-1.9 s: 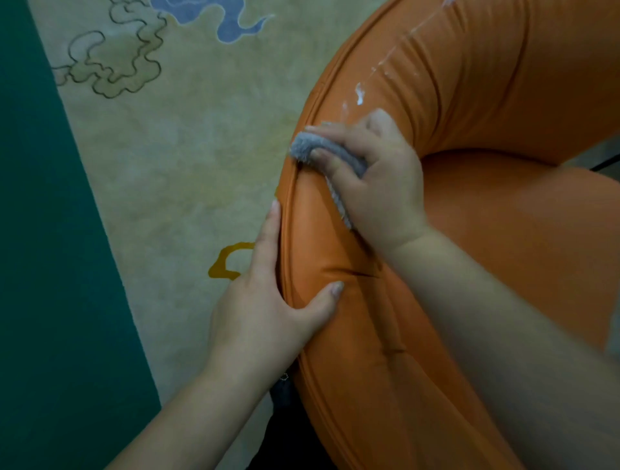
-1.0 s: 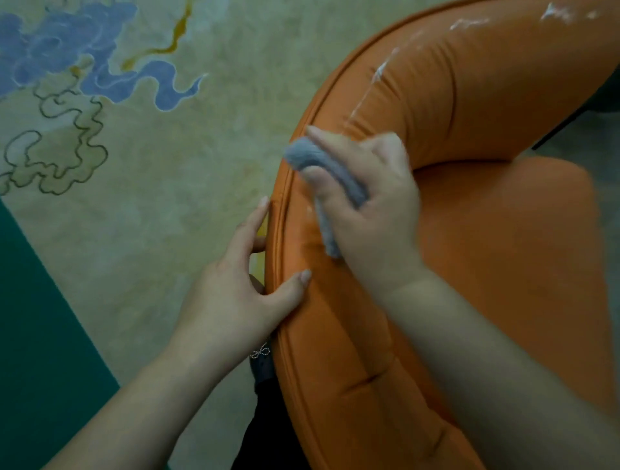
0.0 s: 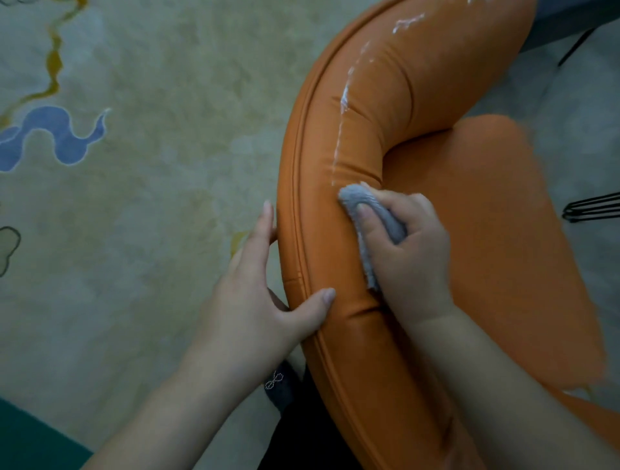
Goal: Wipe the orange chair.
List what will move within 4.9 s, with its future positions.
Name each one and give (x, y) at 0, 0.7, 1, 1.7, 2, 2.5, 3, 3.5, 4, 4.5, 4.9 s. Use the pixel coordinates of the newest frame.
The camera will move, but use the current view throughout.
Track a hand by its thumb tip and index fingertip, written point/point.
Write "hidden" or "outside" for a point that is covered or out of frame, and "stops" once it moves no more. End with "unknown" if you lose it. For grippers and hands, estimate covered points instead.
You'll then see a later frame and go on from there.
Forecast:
small gray cloth: (370, 215) (345, 139) (336, 135) (386, 144) (389, 130) (390, 117) (374, 103) (371, 115) (365, 105) (359, 53) (380, 34)
left hand: (341, 306)/(270, 191) (341, 197)/(294, 110) (306, 166)/(302, 123) (316, 117)/(318, 54) (313, 95)/(316, 46) (313, 98)/(318, 52) (313, 102)/(320, 52) (313, 96)/(317, 52) (315, 94)/(317, 53) (323, 90)/(329, 38) (338, 68)/(342, 24)
right hand: (361, 206)/(360, 185) (336, 135)/(340, 108) (332, 125)/(332, 104) (389, 126)/(389, 116) (385, 117)/(387, 109) (382, 111)/(382, 81) (369, 101)/(367, 77) (364, 111)/(365, 86) (368, 104)/(354, 94) (349, 35)/(360, 9) (377, 14)/outside

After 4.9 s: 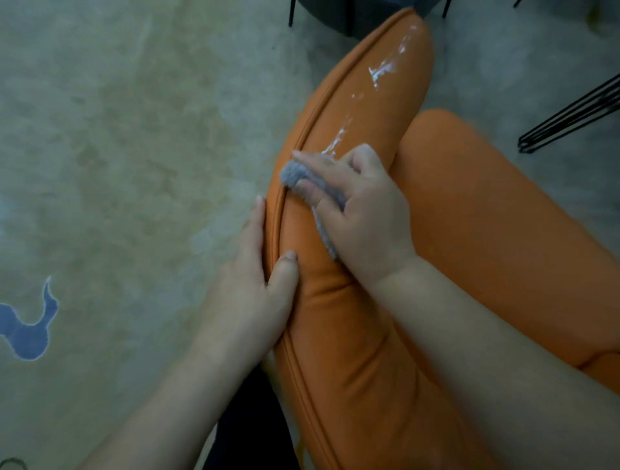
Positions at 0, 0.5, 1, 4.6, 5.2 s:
small gray cloth: (313, 189) (334, 126) (344, 121) (404, 50) (401, 125)
left hand: (292, 256)/(264, 189) (291, 226)/(278, 141) (290, 193)/(287, 113) unknown
right hand: (300, 177)/(300, 143) (327, 109)/(336, 83) (342, 103)/(350, 80) (407, 37)/(420, 18) unknown

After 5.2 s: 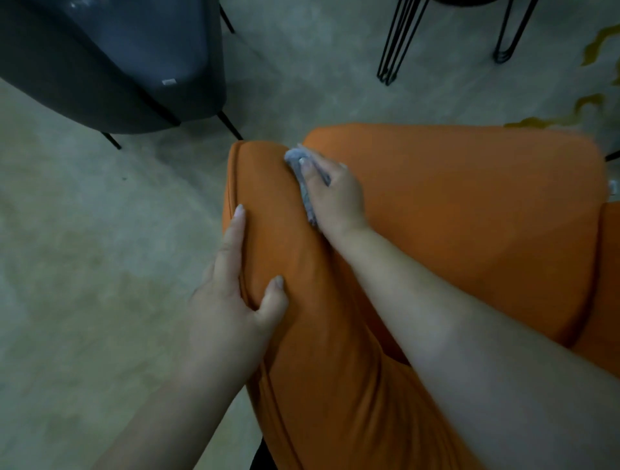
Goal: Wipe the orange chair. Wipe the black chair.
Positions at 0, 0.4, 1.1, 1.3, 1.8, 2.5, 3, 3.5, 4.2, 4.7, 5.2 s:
small gray cloth: (331, 256) (366, 289) (183, 215) (78, 190) (50, 94) outside outside outside outside outside outside

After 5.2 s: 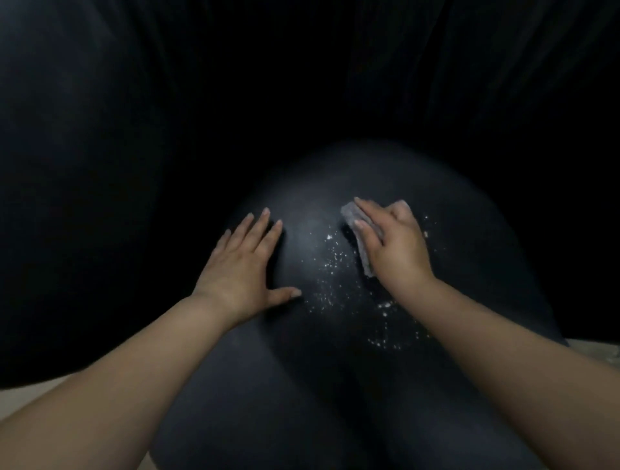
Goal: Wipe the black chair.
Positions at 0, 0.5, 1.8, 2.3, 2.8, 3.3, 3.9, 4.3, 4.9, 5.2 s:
small gray cloth: (358, 231) (364, 194) (403, 216) (460, 220) (471, 201) (493, 242) (396, 271) (397, 286) (398, 302) (428, 301)
left hand: (301, 288)/(275, 211) (296, 277)/(275, 210) (346, 224)/(348, 184) (377, 218)/(379, 181) (401, 223)/(405, 184) (397, 232)/(401, 192) (314, 247)/(322, 208) (299, 268)/(306, 230) (283, 285)/(290, 246) (267, 281)/(270, 242)
right hand: (358, 221)/(359, 196) (375, 207)/(379, 173) (416, 228)/(414, 199) (452, 227)/(449, 205) (479, 209)/(485, 189) (492, 257)/(496, 226) (404, 285)/(398, 253) (409, 308)/(418, 271) (403, 326)/(423, 291) (430, 318)/(456, 291)

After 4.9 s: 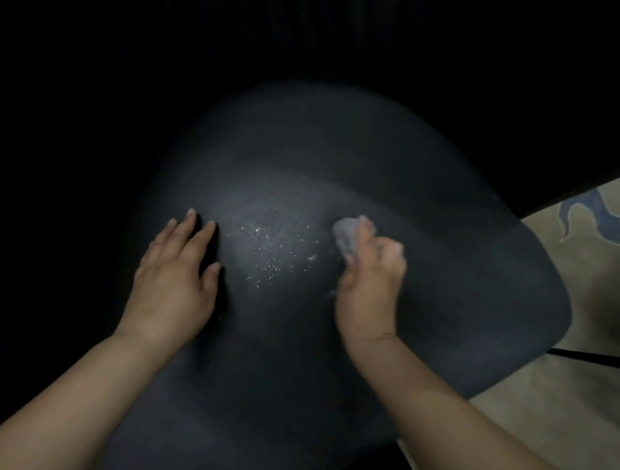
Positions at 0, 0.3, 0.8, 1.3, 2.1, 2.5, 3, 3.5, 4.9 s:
small gray cloth: (347, 238) (377, 225) (296, 230) (261, 217) (245, 258) (238, 262) (234, 267) (201, 285) (97, 307)
left hand: (215, 266)/(208, 221) (194, 269)/(183, 224) (199, 276)/(184, 232) (203, 279)/(184, 230) (208, 305)/(182, 256) (182, 350)/(161, 301) (174, 381)/(148, 330) (174, 393)/(134, 344) (190, 400)/(134, 354)
right hand: (361, 261)/(367, 216) (385, 241)/(399, 202) (316, 252)/(305, 209) (294, 225)/(265, 187) (276, 256)/(238, 235) (256, 265)/(243, 241) (247, 274)/(234, 253) (222, 299)/(197, 267) (100, 293)/(82, 284)

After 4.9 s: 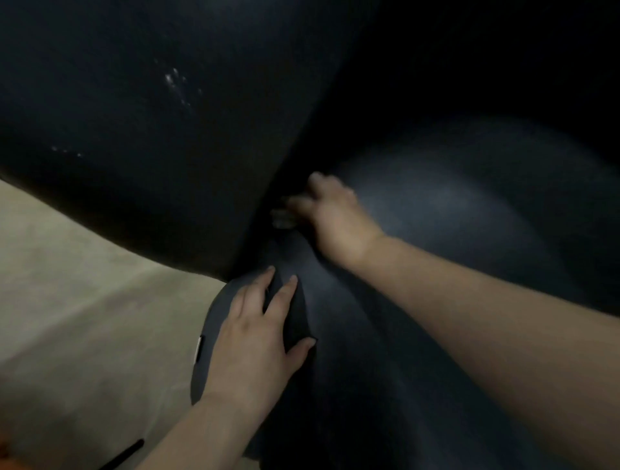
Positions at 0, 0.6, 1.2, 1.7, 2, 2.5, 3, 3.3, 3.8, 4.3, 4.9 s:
small gray cloth: (285, 218) (403, 229) outside (234, 66) (261, 136) outside outside outside outside outside outside
left hand: (312, 342)/(293, 274) (330, 325)/(309, 254) (321, 356)/(356, 138) outside (28, 37)/outside (4, 58)/outside outside outside outside outside unknown
right hand: (297, 209)/(286, 193) (416, 232)/(404, 199) outside (267, 37)/outside (279, 117)/(349, 88) outside outside outside outside outside outside

